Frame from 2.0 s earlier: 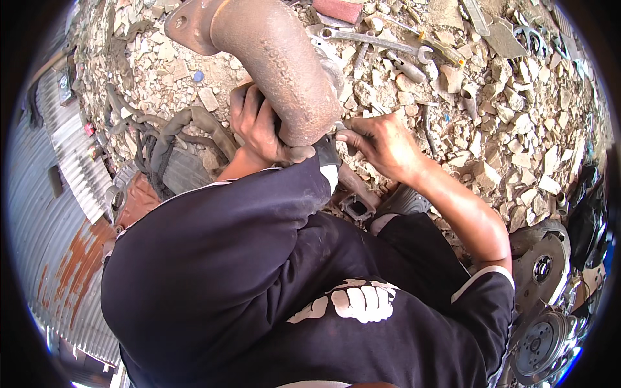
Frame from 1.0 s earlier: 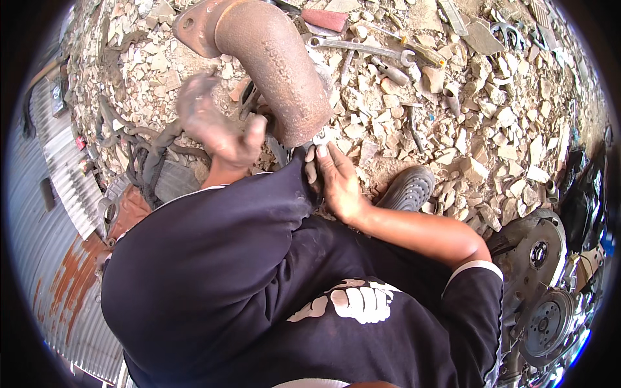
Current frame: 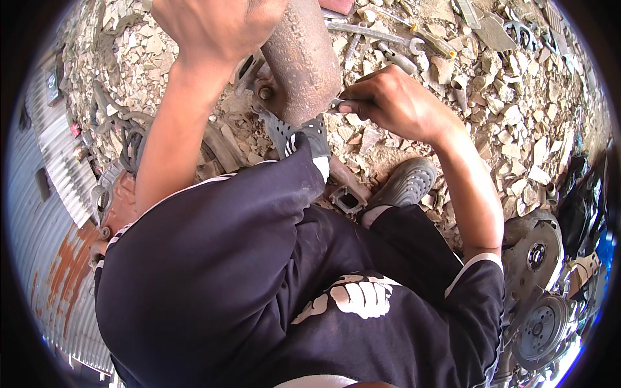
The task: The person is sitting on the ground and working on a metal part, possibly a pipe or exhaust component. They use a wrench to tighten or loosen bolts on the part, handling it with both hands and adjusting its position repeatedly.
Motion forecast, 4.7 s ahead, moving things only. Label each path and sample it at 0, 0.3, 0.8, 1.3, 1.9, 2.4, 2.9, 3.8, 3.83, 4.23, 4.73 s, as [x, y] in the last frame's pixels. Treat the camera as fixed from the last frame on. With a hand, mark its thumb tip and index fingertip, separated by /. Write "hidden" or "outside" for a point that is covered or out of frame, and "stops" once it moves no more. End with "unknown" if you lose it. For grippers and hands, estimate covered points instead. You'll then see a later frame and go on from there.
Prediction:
rusty curved exhaust pipe assembly: [301, 50] [299, 53] [302, 49] [309, 45] [306, 48] [313, 47] [310, 47] [316, 38] [316, 39] [329, 30] [330, 31]
small silver open-end wrench: [342, 103] [338, 108] [329, 115] [328, 129] [346, 101] [343, 104] [335, 104] [331, 153] [332, 146] [355, 98] [344, 97]
right hand: [345, 109]/[348, 100] [335, 116]/[339, 110] [325, 118]/[325, 131] [326, 131]/[316, 149] [340, 113]/[351, 108] [335, 111]/[342, 125] [329, 110]/[332, 119] [345, 142]/[319, 141] [348, 139]/[323, 135] [361, 109]/[353, 82] [352, 110]/[345, 89]

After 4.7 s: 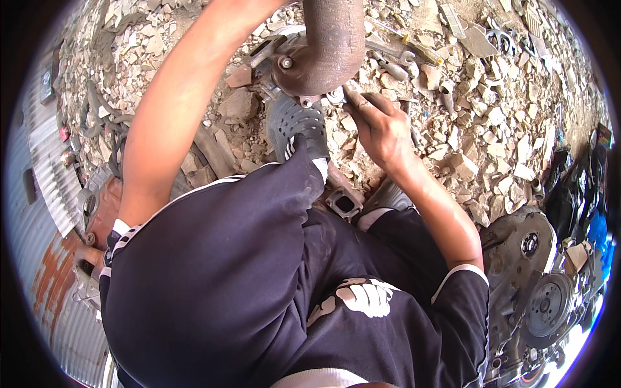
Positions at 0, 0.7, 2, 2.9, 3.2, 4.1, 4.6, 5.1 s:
rusty curved exhaust pipe assembly: [335, 37] [335, 36] [331, 41] [331, 41] [328, 44] [329, 45] [315, 24] [292, 17]
small silver open-end wrench: [343, 99] [338, 107] [344, 94] [344, 95] [340, 99] [324, 108] [318, 92] [331, 66]
right hand: [351, 111]/[345, 91] [336, 111]/[352, 100] [347, 99]/[352, 90] [345, 100]/[351, 94] [342, 107]/[347, 104] [324, 112]/[316, 131] [318, 98]/[312, 116] [334, 67]/[341, 76]

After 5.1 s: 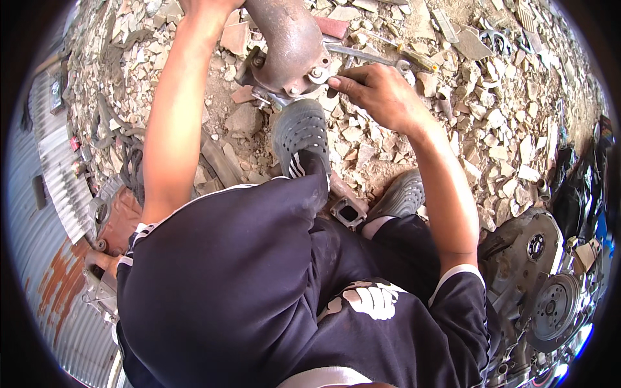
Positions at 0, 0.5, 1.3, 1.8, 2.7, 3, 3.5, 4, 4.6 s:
rusty curved exhaust pipe assembly: [289, 34] [283, 41] [265, 32] [265, 46] [256, 48] [255, 47] [251, 50] [254, 47] [248, 49]
small silver open-end wrench: [328, 80] [317, 99] [287, 104] [364, 62] [314, 73] [311, 79] [306, 89] [302, 99] [318, 84]
right hand: [330, 81]/[339, 89] [318, 100]/[314, 123] [295, 106]/[285, 127] [366, 70]/[366, 56] [327, 76]/[313, 64] [318, 85]/[316, 72] [308, 98]/[311, 80] [297, 113]/[302, 96] [315, 94]/[314, 88]

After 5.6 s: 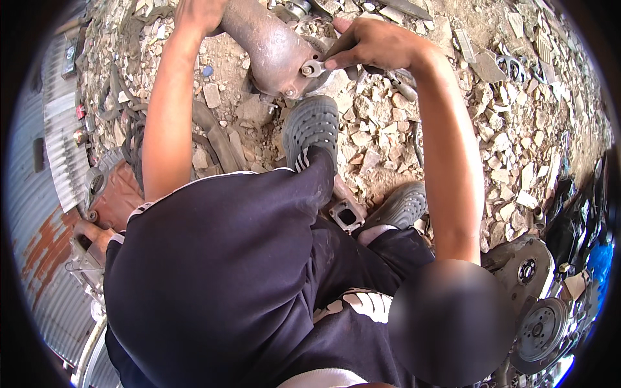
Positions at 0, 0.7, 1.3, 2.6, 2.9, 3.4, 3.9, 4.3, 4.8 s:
small silver open-end wrench: [324, 66] [307, 90] [360, 67] [327, 66] [323, 66] [319, 86] [327, 99] [347, 70] [322, 68]
right hand: [331, 65]/[339, 62] [302, 92]/[287, 107] [361, 71]/[368, 68] [329, 67]/[333, 59] [326, 69]/[331, 60] [317, 90]/[311, 110] [323, 101]/[310, 116] [348, 73]/[362, 70] [325, 67]/[336, 62]

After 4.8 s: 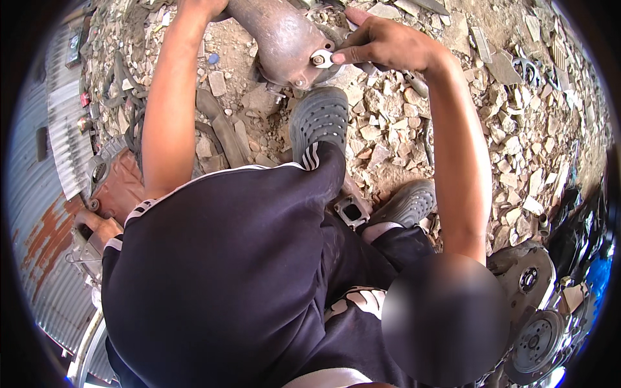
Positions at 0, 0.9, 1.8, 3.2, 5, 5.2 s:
rusty curved exhaust pipe assembly: [281, 29] [326, 22] [338, 25] [332, 23] [324, 24] [325, 23]
small silver open-end wrench: [332, 59] [366, 79] [375, 65] [379, 71] [387, 69] [388, 75]
right hand: [336, 59]/[347, 53] [366, 81]/[351, 104] [370, 67]/[387, 64] [379, 75]/[386, 76] [389, 76]/[393, 65] [391, 82]/[387, 67]

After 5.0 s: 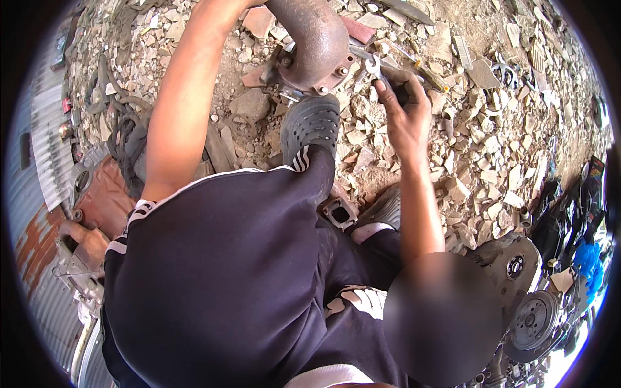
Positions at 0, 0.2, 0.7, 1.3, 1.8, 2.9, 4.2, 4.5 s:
small silver open-end wrench: [376, 76] [377, 81] [364, 70] [354, 80] [348, 101] [359, 73] [370, 69] [362, 64]
right hand: [378, 82]/[381, 71] [379, 87]/[376, 73] [369, 70]/[363, 60] [351, 85]/[358, 81] [355, 104]/[346, 110] [366, 75]/[368, 68] [382, 73]/[375, 60] [372, 65]/[366, 54]

